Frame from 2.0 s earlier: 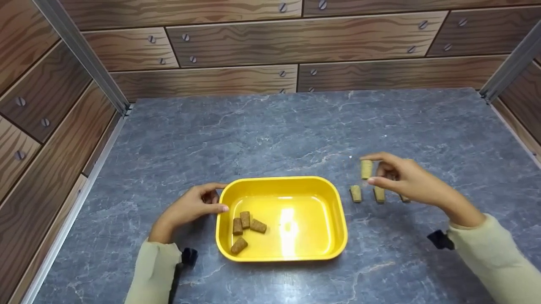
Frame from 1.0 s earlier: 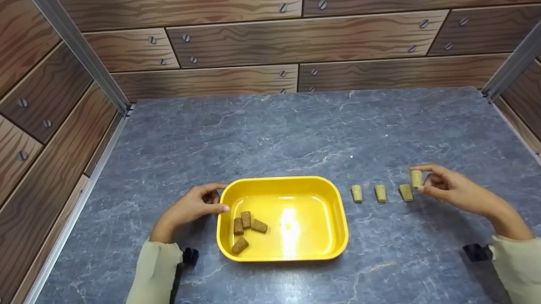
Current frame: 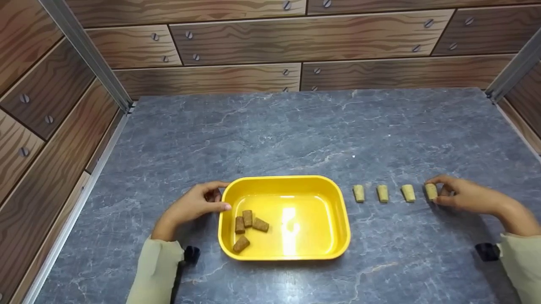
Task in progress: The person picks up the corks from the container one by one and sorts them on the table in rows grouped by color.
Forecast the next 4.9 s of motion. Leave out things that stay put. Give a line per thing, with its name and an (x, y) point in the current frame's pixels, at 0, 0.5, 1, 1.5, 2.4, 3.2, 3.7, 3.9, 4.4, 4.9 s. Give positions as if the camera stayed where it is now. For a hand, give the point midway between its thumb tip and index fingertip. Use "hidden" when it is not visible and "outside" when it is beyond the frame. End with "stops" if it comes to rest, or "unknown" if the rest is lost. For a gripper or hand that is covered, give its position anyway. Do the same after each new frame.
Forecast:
light tan cork: (431, 192) (431, 192) (450, 195) stops
right hand: (432, 195) (431, 195) (435, 184) (419, 173) (350, 174) (287, 192) (268, 207) (265, 214) (268, 223) (269, 227)

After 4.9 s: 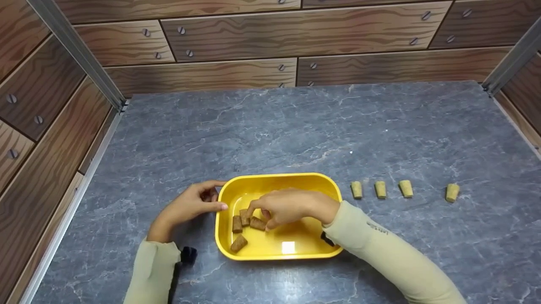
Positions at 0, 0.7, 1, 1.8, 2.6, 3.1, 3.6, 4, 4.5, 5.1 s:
brown cork: (258, 224) (260, 223) (259, 219) (286, 187) (351, 196) (368, 219) (370, 234) stops
right hand: (267, 225) (271, 227) (269, 222) (293, 193) (352, 203) (368, 224) (371, 239) (371, 241) (370, 241) (360, 224)

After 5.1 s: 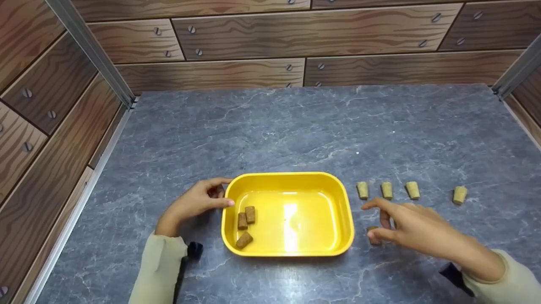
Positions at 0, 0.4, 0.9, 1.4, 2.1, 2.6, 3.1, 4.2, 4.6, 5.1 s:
brown cork: (250, 215) (250, 215) (250, 215) (250, 215) (250, 215) (250, 215) (249, 214) (249, 211) (261, 193) (308, 181)
right hand: (366, 224) (348, 211) (312, 189) (274, 184) (259, 204) (259, 214) (260, 216) (258, 217) (268, 200) (313, 189)

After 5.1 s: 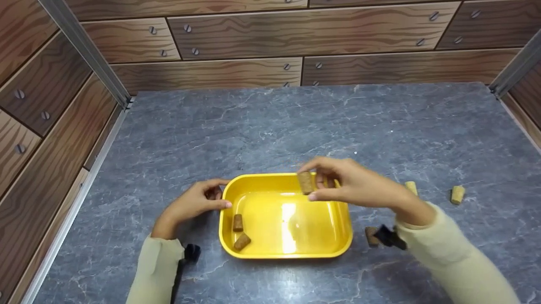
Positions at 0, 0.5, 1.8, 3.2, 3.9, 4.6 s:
brown cork: (306, 182) (370, 190) (401, 234) stops
right hand: (311, 190) (372, 196) (400, 240) (387, 211) (350, 188) (285, 186)

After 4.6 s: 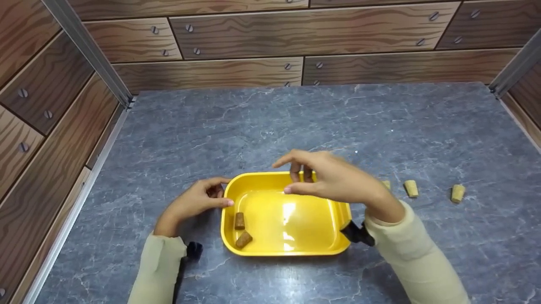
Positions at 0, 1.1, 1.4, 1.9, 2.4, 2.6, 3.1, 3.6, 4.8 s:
brown cork: (243, 240) (243, 240) (243, 240) (243, 240) (245, 242) (246, 242) (260, 222) (292, 196) (409, 207)
right hand: (287, 184) (254, 232) (256, 238) (255, 241) (257, 242) (258, 241) (270, 224) (301, 198) (412, 208)

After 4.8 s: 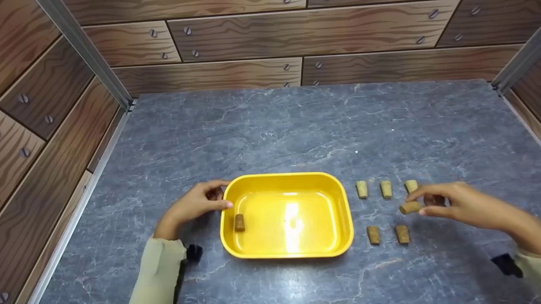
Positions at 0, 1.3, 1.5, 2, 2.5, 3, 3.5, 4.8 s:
brown cork: (410, 207) (429, 230) (427, 229) (420, 226) (425, 228) (428, 232) (428, 232) hidden
right hand: (413, 209) (428, 231) (428, 231) (421, 230) (421, 233) (424, 237) (427, 235) (321, 186)

